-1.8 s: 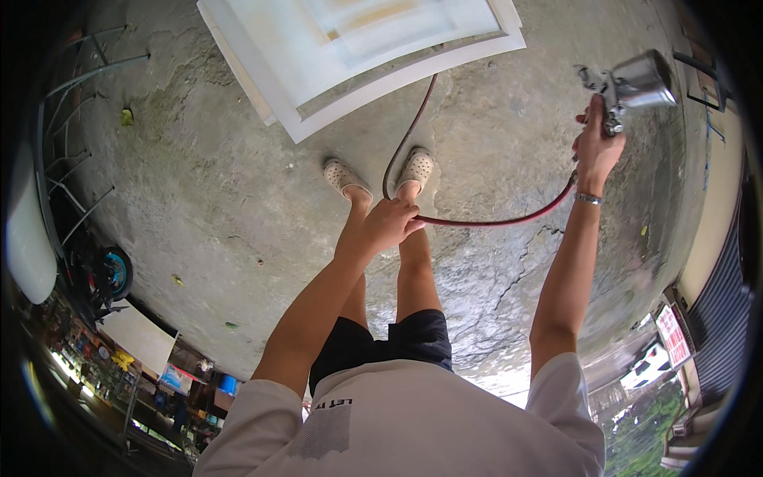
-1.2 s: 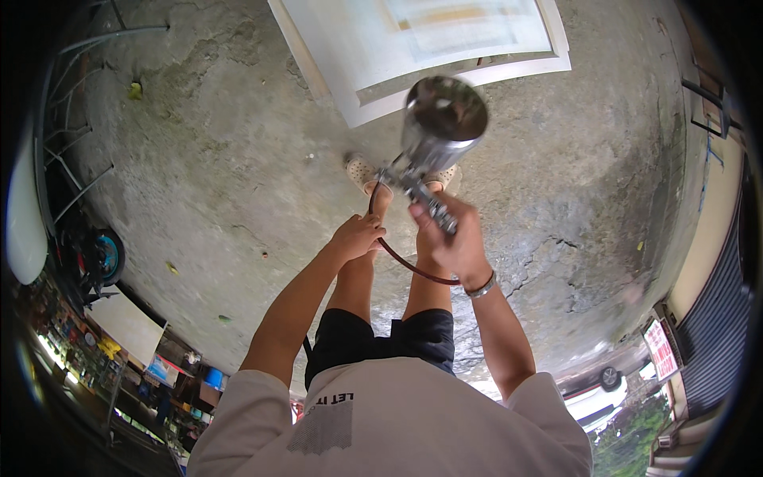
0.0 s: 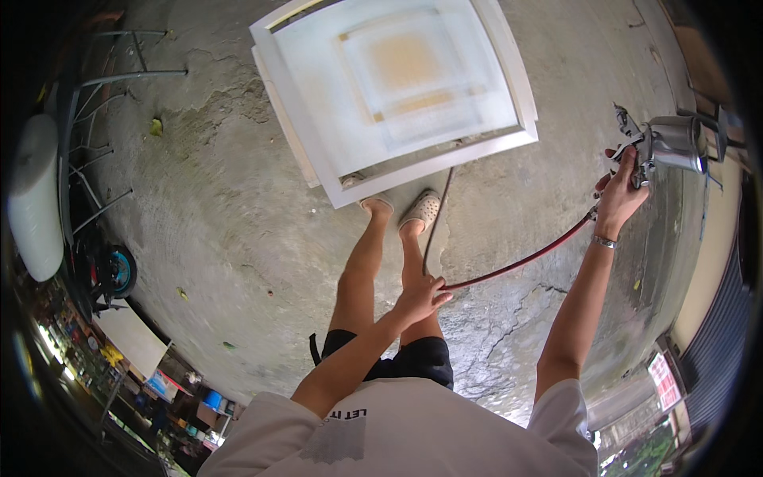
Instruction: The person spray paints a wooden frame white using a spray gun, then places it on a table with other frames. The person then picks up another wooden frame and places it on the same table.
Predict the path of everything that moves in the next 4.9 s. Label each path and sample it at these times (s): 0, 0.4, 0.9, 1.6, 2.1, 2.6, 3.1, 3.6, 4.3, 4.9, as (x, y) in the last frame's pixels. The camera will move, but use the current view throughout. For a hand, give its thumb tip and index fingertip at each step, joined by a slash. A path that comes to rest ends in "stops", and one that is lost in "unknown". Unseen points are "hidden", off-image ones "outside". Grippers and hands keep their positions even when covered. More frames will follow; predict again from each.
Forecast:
metal spray gun with paint cup: (656, 144) (573, 21) outside outside outside outside outside (319, 3) outside outside
red air hose: (501, 271) (456, 222) (372, 210) (397, 198) (469, 170) (510, 151) (463, 180) (386, 200) (421, 179) (523, 156)
left hand: (449, 294)/(440, 287) (433, 293)/(431, 296) (406, 309)/(414, 318) (436, 316)/(438, 327) (482, 294)/(485, 304) (508, 270)/(508, 283) (489, 324)/(486, 334) (457, 338)/(448, 346) (472, 330)/(463, 343) (527, 295)/(523, 305)
right hand: (630, 146)/(616, 150) (538, 28)/(529, 46) (326, 35)/(337, 45) (334, 25)/(352, 36) outside/(433, 4) outside/(517, 1) outside/(433, 19) (305, 42)/(320, 54) (351, 2)/(368, 14) outside

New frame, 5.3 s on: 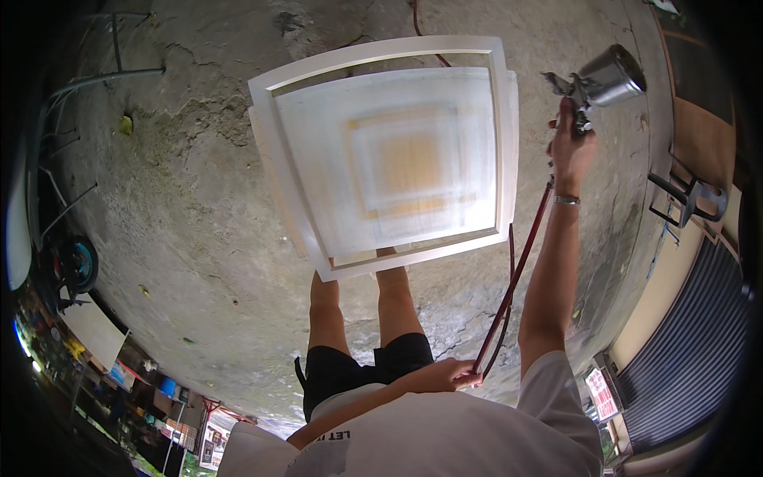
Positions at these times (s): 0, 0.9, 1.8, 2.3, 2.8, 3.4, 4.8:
metal spray gun with paint cup: (593, 86) (259, 92) (510, 41) (601, 80) (514, 84) (309, 110) hidden
red air hose: (504, 304) (381, 315) (481, 299) (512, 296) (463, 311) (424, 357) (628, 342)
left hand: (481, 379)/(478, 381) (446, 394)/(449, 397) (475, 382)/(474, 385) (492, 369)/(489, 370) (463, 386)/(462, 388) (443, 388)/(445, 388) (578, 303)/(575, 291)
right hand: (564, 100)/(555, 119) (251, 133)/(273, 145) (483, 68)/(482, 80) (573, 88)/(565, 105) (483, 108)/(473, 130) (306, 171)/(324, 172) unknown

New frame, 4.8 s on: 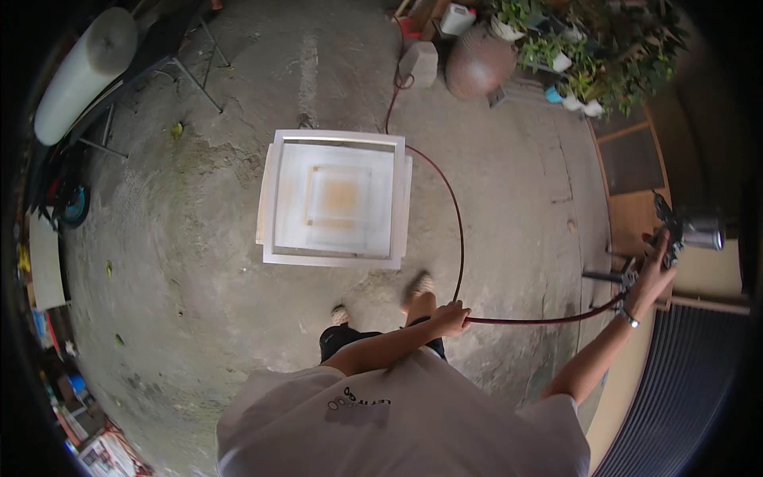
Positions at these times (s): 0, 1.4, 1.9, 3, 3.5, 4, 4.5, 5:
metal spray gun with paint cup: (685, 233) outside outside outside outside outside outside outside
red air hose: (513, 321) (464, 2) outside outside outside outside outside outside
left hand: (468, 321)/(465, 313) (411, 28)/(398, 30) outside outside outside outside outside outside
right hand: (665, 231)/(657, 231) outside outside outside outside outside outside outside

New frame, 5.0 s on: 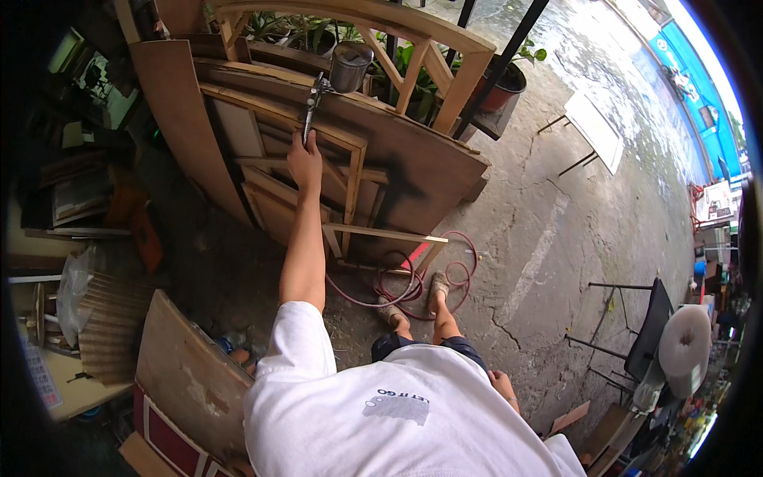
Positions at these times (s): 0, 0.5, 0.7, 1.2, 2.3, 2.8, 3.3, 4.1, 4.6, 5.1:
red air hose: (405, 290) (399, 291) (424, 277) stops
large white painted wooden frame: (595, 132) (595, 132) (595, 132) (595, 132) (595, 132) (595, 132) (595, 132) (594, 132) (607, 117) (616, 120)
left hand: (313, 131)/(305, 139) (305, 146)/(284, 144) (323, 191)/(303, 187) (398, 335)/(394, 336) (528, 216)/(522, 222) (568, 156)/(563, 162) (577, 152)/(574, 161) (578, 150)/(574, 153) (599, 135)/(591, 135) (627, 153)/(611, 149)
right hand: (488, 372)/(489, 375) (483, 368)/(482, 368) (483, 372)/(481, 372) (511, 321)/(510, 327) (616, 250)/(612, 256) (649, 181)/(647, 185) (617, 119)/(615, 126) (602, 107)/(597, 115) (618, 101)/(610, 110) (626, 109)/(617, 116)

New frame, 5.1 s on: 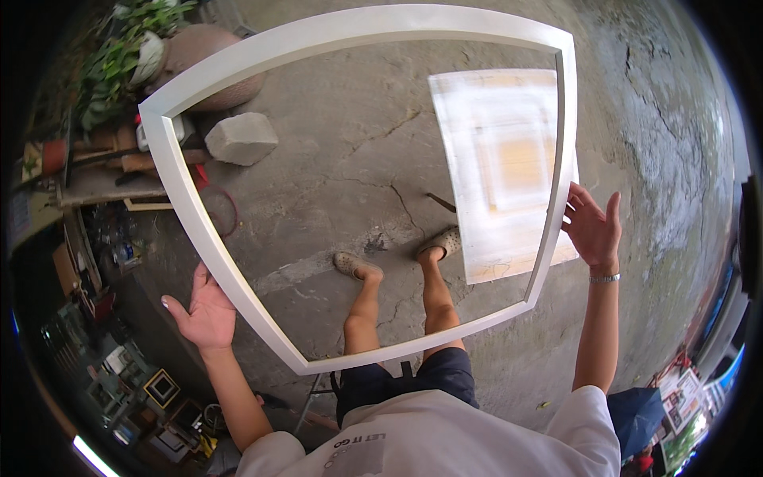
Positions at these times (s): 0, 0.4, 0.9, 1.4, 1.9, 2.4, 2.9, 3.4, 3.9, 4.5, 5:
large white painted wooden frame: (370, 185) (209, 264) (150, 345) (134, 388) (124, 390) (99, 357) (71, 298) (57, 262) (65, 230) (75, 216) (78, 220)
left hand: (159, 301)/(206, 255) (141, 360)/(168, 319) (167, 413)/(170, 383) (183, 439)/(176, 418) (160, 441)/(156, 420) (123, 400)/(120, 383) (82, 342)/(82, 328) (69, 307)/(70, 294) (67, 269)/(70, 259) (76, 257)/(80, 249) (78, 257)/(84, 255)
right hand: (619, 192)/(566, 184) (538, 171)/(459, 180) (146, 187)/(172, 220) (61, 284)/(87, 296) (59, 304)/(75, 309) (50, 293)/(61, 291) (31, 239)/(40, 232) (28, 216)/(36, 203) (43, 193)/(49, 186) (61, 181)/(70, 174) (65, 186)/(71, 182)

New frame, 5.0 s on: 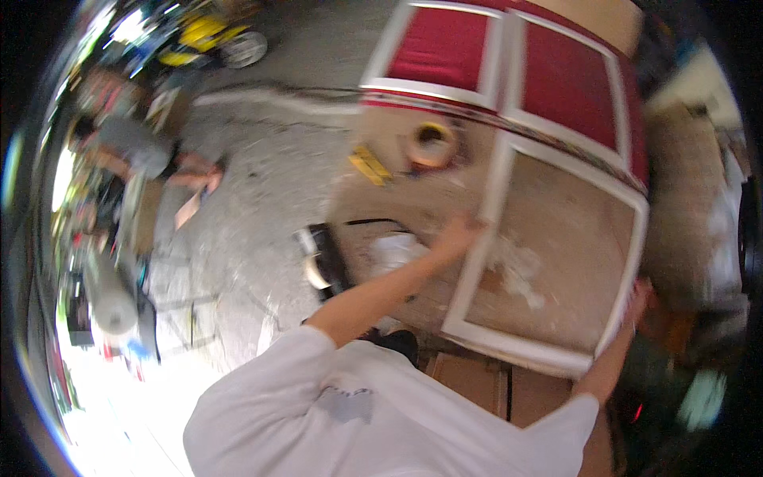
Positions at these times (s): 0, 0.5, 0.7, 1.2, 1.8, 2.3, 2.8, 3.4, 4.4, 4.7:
large white painted wooden frame: (551, 250) (531, 283) stops
small unpainted wooden frame: (378, 405) (378, 405) (378, 405) (378, 405) (378, 405) (378, 405) (378, 405) (383, 395) (343, 413) (285, 424)
left hand: (474, 224)/(465, 226) (425, 275)/(428, 271) (330, 255)/(345, 254) (183, 289)/(197, 300) (183, 337)/(195, 333) (206, 336)/(214, 327) (293, 354)/(289, 344) (258, 274)/(254, 270) (248, 274)/(253, 268) (291, 277)/(290, 271)
right hand: (636, 271)/(628, 267) (613, 226)/(622, 216) (476, 204)/(498, 183) (192, 213)/(198, 203) (133, 280)/(137, 279) (151, 341)/(153, 344) (231, 405)/(234, 412) (354, 420)/(359, 424) (306, 424)/(304, 422) (249, 423)/(246, 418)

